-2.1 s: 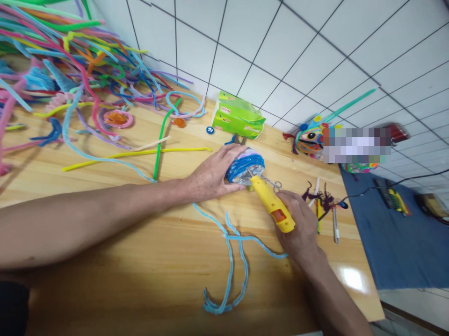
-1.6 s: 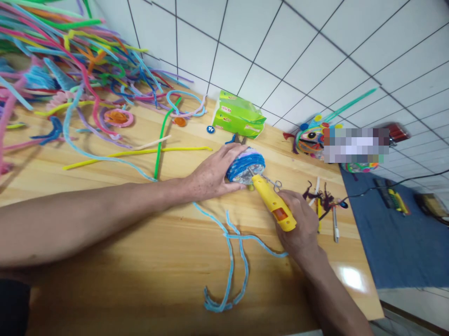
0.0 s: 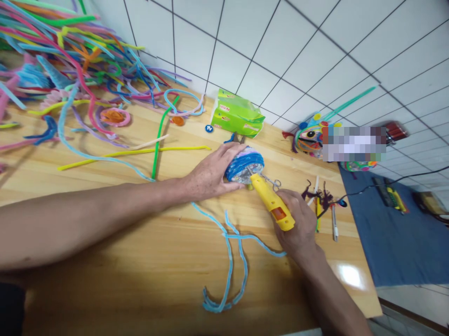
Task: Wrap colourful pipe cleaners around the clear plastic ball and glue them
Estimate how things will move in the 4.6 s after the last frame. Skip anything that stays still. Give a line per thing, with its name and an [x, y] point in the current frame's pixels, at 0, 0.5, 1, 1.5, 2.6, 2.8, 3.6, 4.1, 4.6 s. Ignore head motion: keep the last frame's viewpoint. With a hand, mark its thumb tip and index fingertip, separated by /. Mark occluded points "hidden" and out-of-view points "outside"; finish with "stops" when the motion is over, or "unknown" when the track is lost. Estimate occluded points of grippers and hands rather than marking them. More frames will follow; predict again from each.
yellow hot glue gun: [273, 202] [286, 200] [294, 153] [290, 153] stops
light purple pipe cleaner: hidden [271, 210] [271, 210] [271, 210] [363, 225] [413, 249] outside [388, 226] [346, 208]
left hand: [242, 187]/[249, 147] [242, 187]/[249, 147] [242, 185]/[247, 148] [242, 186]/[246, 146] [234, 121]/[227, 126] [268, 195]/[250, 192] [293, 275]/[269, 259] [281, 240]/[262, 235] [264, 211]/[253, 214]
right hand: [271, 203]/[269, 196] [278, 202]/[279, 195] [288, 160]/[287, 159] [294, 164]/[300, 159] [339, 220]/[325, 205] [373, 240]/[339, 214] [312, 255]/[289, 235] [278, 234]/[277, 224] [271, 210]/[274, 210]

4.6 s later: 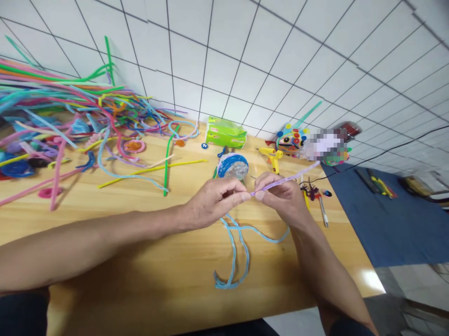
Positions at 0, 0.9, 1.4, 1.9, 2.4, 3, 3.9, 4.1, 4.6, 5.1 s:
light purple pipe cleaner: [288, 178] [263, 158] [266, 158] [273, 159] [273, 160] [272, 160] [272, 162] [272, 162] [273, 163] [270, 165]
left hand: [247, 194]/[242, 200] [235, 182]/[237, 156] [234, 182]/[237, 157] [228, 169]/[237, 158] [231, 170]/[236, 159] stops
right hand: [251, 192]/[255, 193] [239, 168]/[241, 170] [238, 167]/[240, 170] [238, 168]/[239, 170] [236, 169]/[239, 170] [237, 168]/[242, 169] [236, 168]/[241, 169] [236, 169]/[241, 169] [235, 170]/[240, 170] [238, 168]/[244, 169]

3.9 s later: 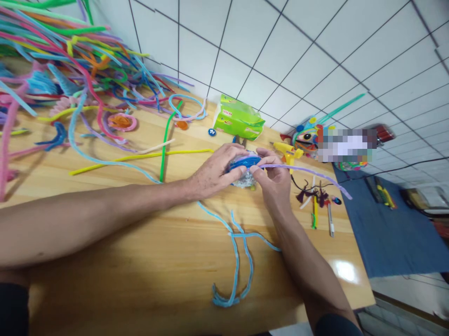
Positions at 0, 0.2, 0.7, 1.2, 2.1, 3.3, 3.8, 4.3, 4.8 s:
light purple pipe cleaner: [305, 170] [306, 170] [307, 171] [301, 172] [297, 171] [300, 157] [300, 157] [293, 157] [302, 166]
left hand: [245, 170]/[251, 157] [245, 171]/[250, 158] [247, 172]/[250, 158] [246, 172]/[253, 156] [246, 172]/[252, 153] [246, 180]/[248, 153] [247, 179]/[243, 151] [244, 176]/[247, 151] [245, 179]/[250, 153]

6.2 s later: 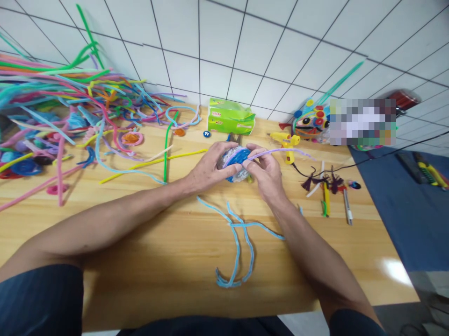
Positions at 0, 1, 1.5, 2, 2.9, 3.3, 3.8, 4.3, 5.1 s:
light purple pipe cleaner: [277, 150] [293, 162] [299, 163] [288, 149] [284, 148] [284, 146] [281, 141] stops
left hand: [240, 168]/[239, 147] [241, 167]/[241, 148] [237, 160]/[241, 148] [242, 171]/[239, 147] [240, 174]/[241, 148] [242, 176]/[240, 148] [241, 179]/[241, 148] [241, 177]/[239, 147] [239, 175]/[240, 148]

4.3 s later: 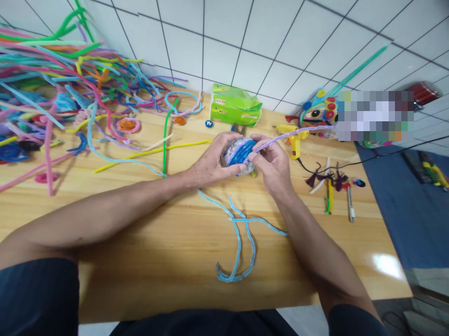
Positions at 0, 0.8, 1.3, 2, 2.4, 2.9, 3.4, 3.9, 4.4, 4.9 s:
left hand: [245, 170]/[244, 139] [243, 168]/[245, 139] [244, 169]/[245, 140] [241, 179]/[247, 137] stops

